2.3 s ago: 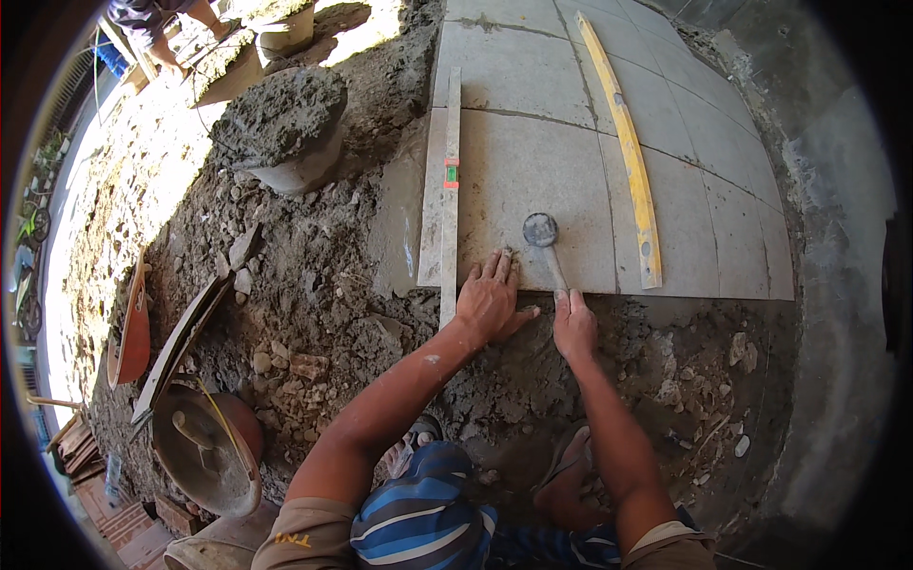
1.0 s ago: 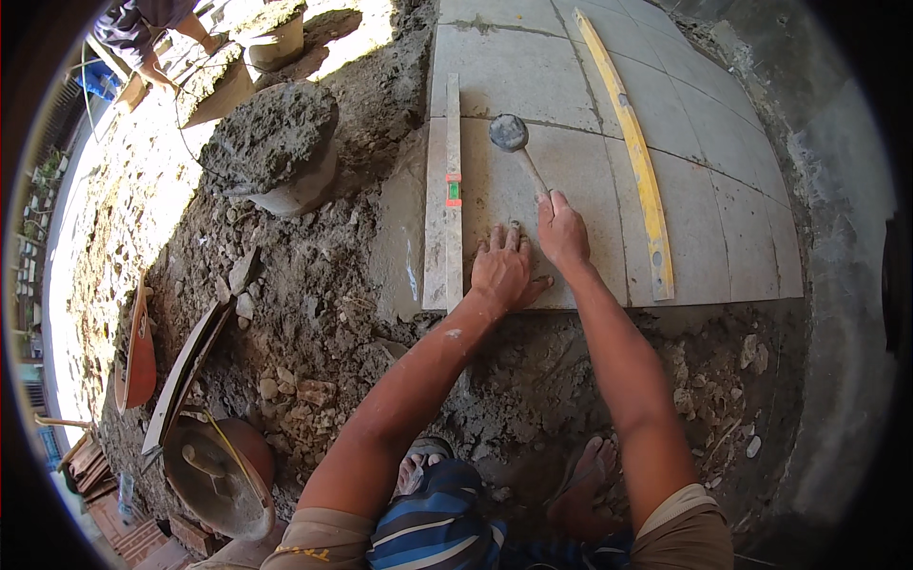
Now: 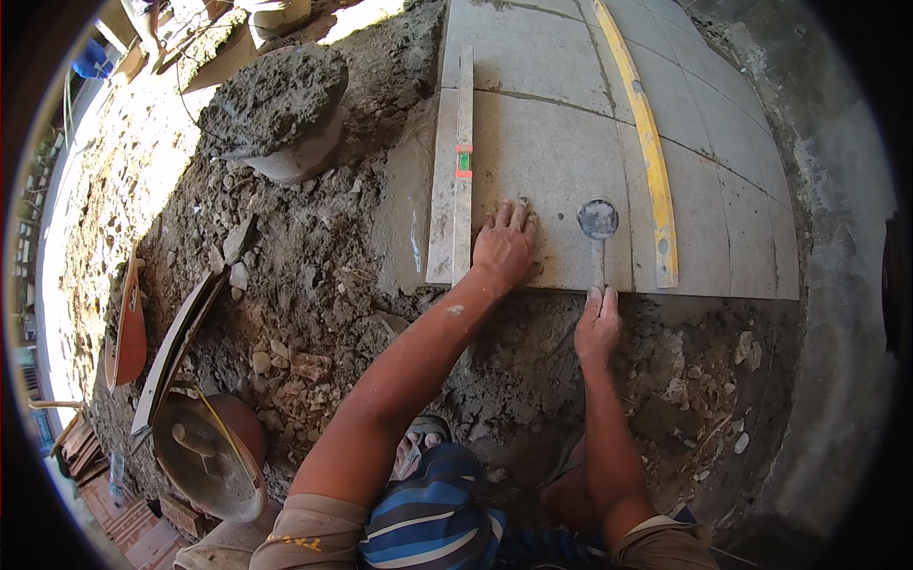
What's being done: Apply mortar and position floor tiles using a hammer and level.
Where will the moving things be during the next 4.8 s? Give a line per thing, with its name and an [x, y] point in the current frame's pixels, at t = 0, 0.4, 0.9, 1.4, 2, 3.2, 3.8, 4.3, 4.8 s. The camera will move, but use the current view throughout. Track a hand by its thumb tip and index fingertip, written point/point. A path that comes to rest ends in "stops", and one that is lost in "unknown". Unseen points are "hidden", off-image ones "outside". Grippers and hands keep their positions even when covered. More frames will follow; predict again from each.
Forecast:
rubber mallet with wooden handle: [598, 242] [610, 164] [598, 179] [602, 251] [620, 272] [550, 177] [574, 157] [561, 148] [558, 150]
right hand: [594, 290]/[596, 295] [601, 226]/[596, 234] [594, 240]/[589, 253] [602, 303]/[600, 309] [589, 326]/[586, 324] [563, 228]/[569, 237] [579, 205]/[579, 219] [572, 189]/[576, 204] [569, 193]/[572, 207]

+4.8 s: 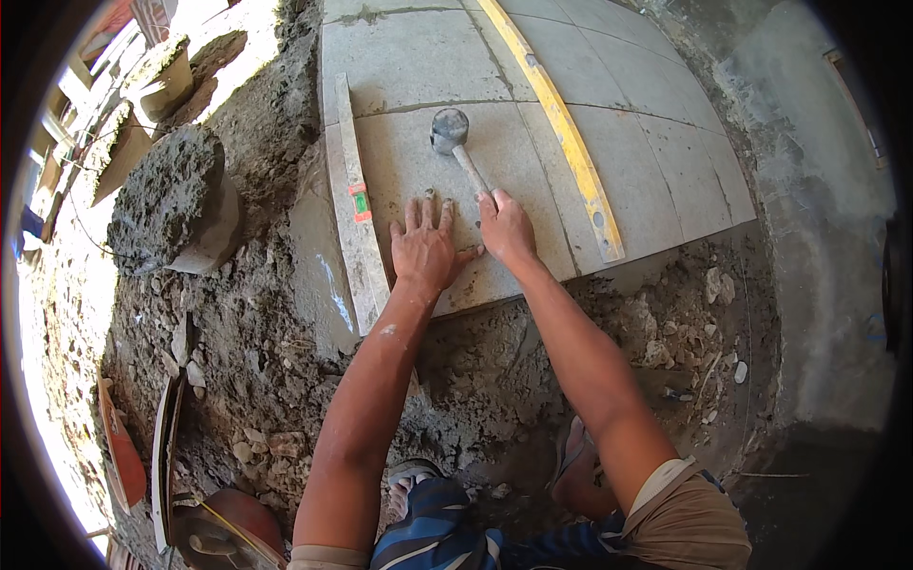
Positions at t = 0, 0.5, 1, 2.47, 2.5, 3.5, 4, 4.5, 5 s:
left hand: [478, 253]/[445, 203] [461, 258]/[424, 210] [188, 304]/[177, 304] [198, 320]/[188, 320] [199, 319]/[189, 319] [202, 331]/[195, 319] [190, 311]/[175, 307] [193, 291]/[180, 291] [481, 283]/[461, 242]
right hand: [482, 193]/[490, 206] [478, 196]/[488, 206] [499, 182]/[515, 176] [466, 219]/[474, 203] [466, 218]/[474, 202] [456, 243]/[460, 233] [418, 274]/[431, 260] [594, 372]/[604, 355] [492, 193]/[507, 173]

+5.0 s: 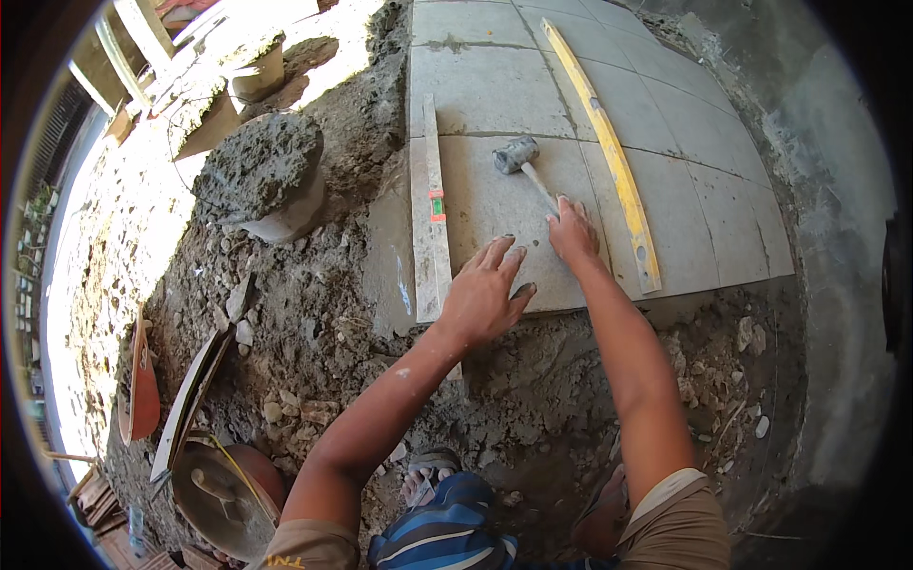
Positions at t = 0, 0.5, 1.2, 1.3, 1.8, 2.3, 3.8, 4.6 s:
rubber mallet with wooden handle: [528, 170] [518, 153] [503, 159] [496, 158] [493, 155] [497, 148] [500, 172] [506, 180]
left hand: [529, 288]/[516, 251] [541, 262]/[515, 221] [537, 265]/[518, 223] [534, 264]/[515, 222] [529, 258]/[510, 217] [522, 247]/[502, 199] [528, 246]/[498, 201] [526, 263]/[511, 218]
right hand: [546, 217]/[561, 201] [541, 200]/[544, 205] [526, 197]/[530, 205] [522, 195]/[524, 202] [518, 191]/[521, 201] [521, 188]/[525, 196] [536, 212]/[549, 205] [696, 441]/[707, 427]

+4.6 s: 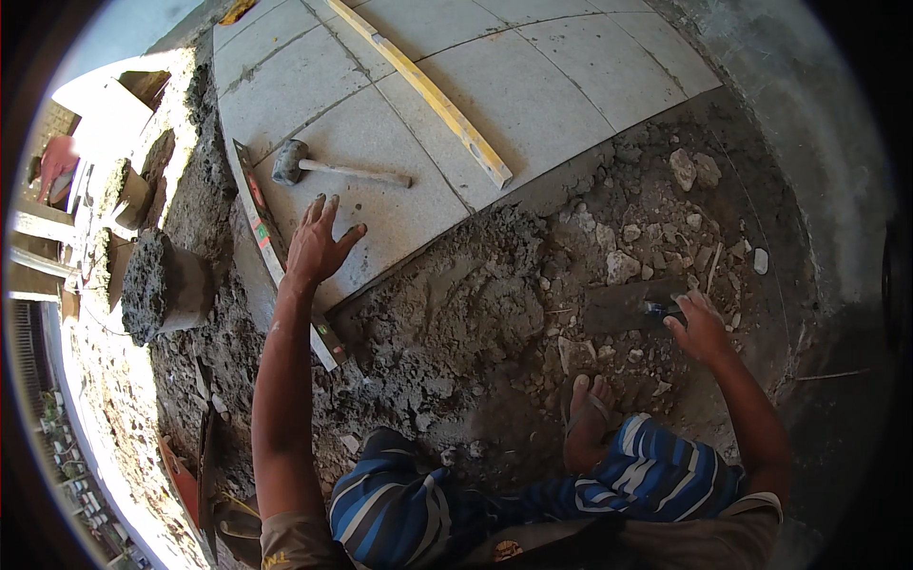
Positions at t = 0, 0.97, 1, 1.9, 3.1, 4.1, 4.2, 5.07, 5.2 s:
rectangular mortar trowel: [635, 306] [631, 312] [629, 312] [611, 243] [577, 149] [661, 111] [643, 109] [681, 91] [689, 90]
left hand: [361, 230]/[333, 198] [386, 296]/[369, 253] [383, 302]/[366, 258] [380, 249]/[357, 210] [372, 343]/[343, 318] [459, 419]/[429, 399] [460, 438]/[431, 421] [447, 495]/[414, 484] [453, 507]/[422, 494]
right hand: [668, 321]/[677, 298] [646, 326]/[653, 305] [649, 325]/[655, 305] [618, 272]/[628, 253] [604, 164]/[599, 155] [681, 122]/[677, 116] [661, 121]/[655, 114] [704, 103]/[700, 98] [705, 103]/[699, 97]

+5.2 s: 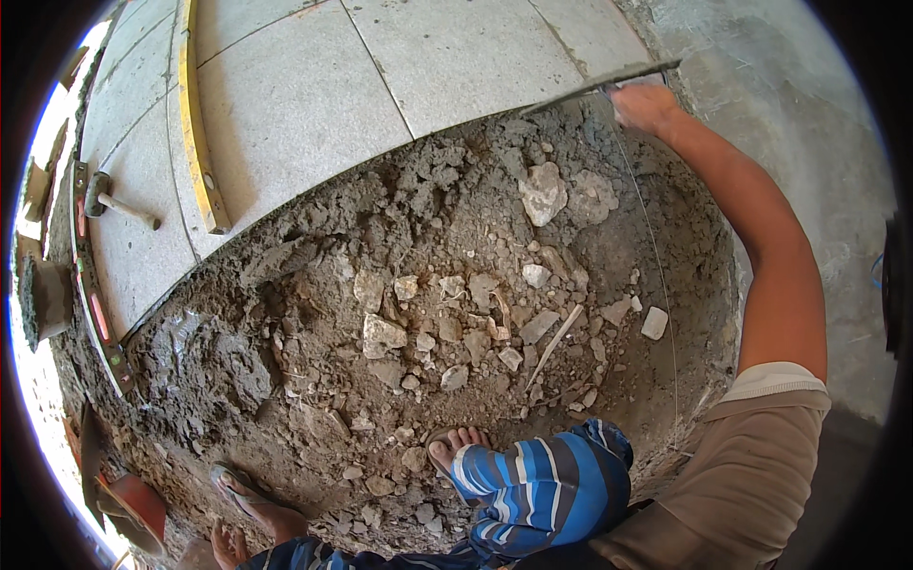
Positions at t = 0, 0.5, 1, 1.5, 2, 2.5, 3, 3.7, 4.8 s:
rectangular mortar trowel: [601, 84] [613, 82] [651, 142] [582, 183] [441, 165] [501, 159] [425, 171] [401, 190] [529, 130]
left hand: [233, 524]/[209, 505] [246, 536]/[230, 515] [215, 531]/[208, 509] [92, 393]/[80, 363] [402, 89]/[403, 62] [439, 96]/[446, 73] [408, 91]/[413, 73] [414, 88]/[418, 69] [428, 87]/[433, 69]
right hand: [621, 106]/[616, 96] [634, 101]/[632, 101] [663, 170]/[660, 171] [594, 179]/[586, 196] [460, 167]/[434, 190] [518, 163]/[492, 170] [439, 181]/[415, 174] [425, 194]/[395, 192] [552, 128]/[522, 145]

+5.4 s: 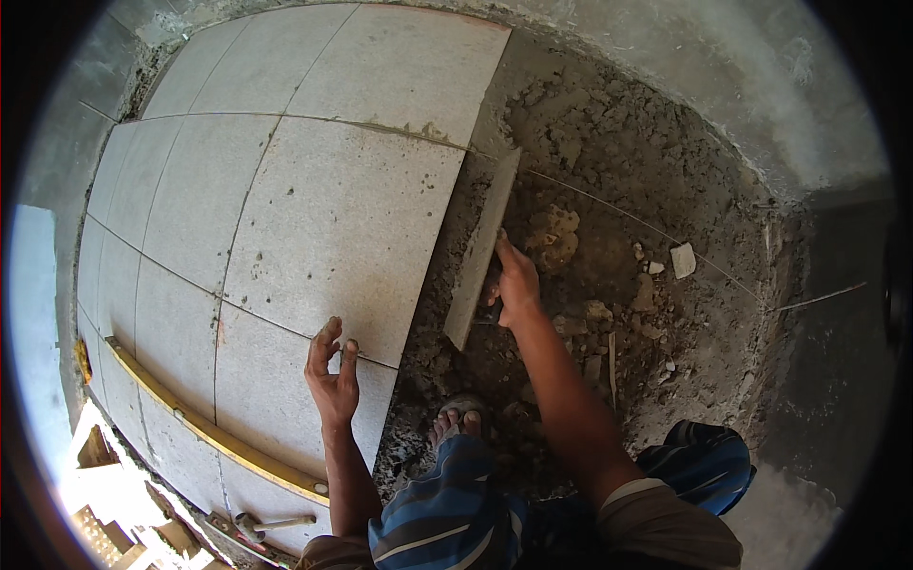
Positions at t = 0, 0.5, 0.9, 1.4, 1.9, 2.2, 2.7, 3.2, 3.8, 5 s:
rectangular mortar trowel: [484, 248] [461, 209] [465, 182] [492, 207] [455, 231] [466, 192] [455, 223] [459, 191] [484, 250] [546, 255]
left hand: [352, 341]/[337, 319] [371, 326]/[356, 302] [355, 320]/[339, 297] [365, 315]/[351, 291] [364, 315]/[350, 293] [366, 314]/[351, 292] [359, 316]/[344, 294] [364, 317]/[348, 293] [366, 327]/[350, 301] [310, 297]/[292, 265]
right hand: [501, 231]/[485, 238] [481, 183]/[470, 195] [486, 159]/[478, 168] [511, 190]/[496, 191] [474, 215]/[460, 225] [486, 169]/[473, 184] [471, 204]/[466, 229] [474, 168]/[473, 192] [500, 236]/[494, 254] [567, 252]/[551, 256]

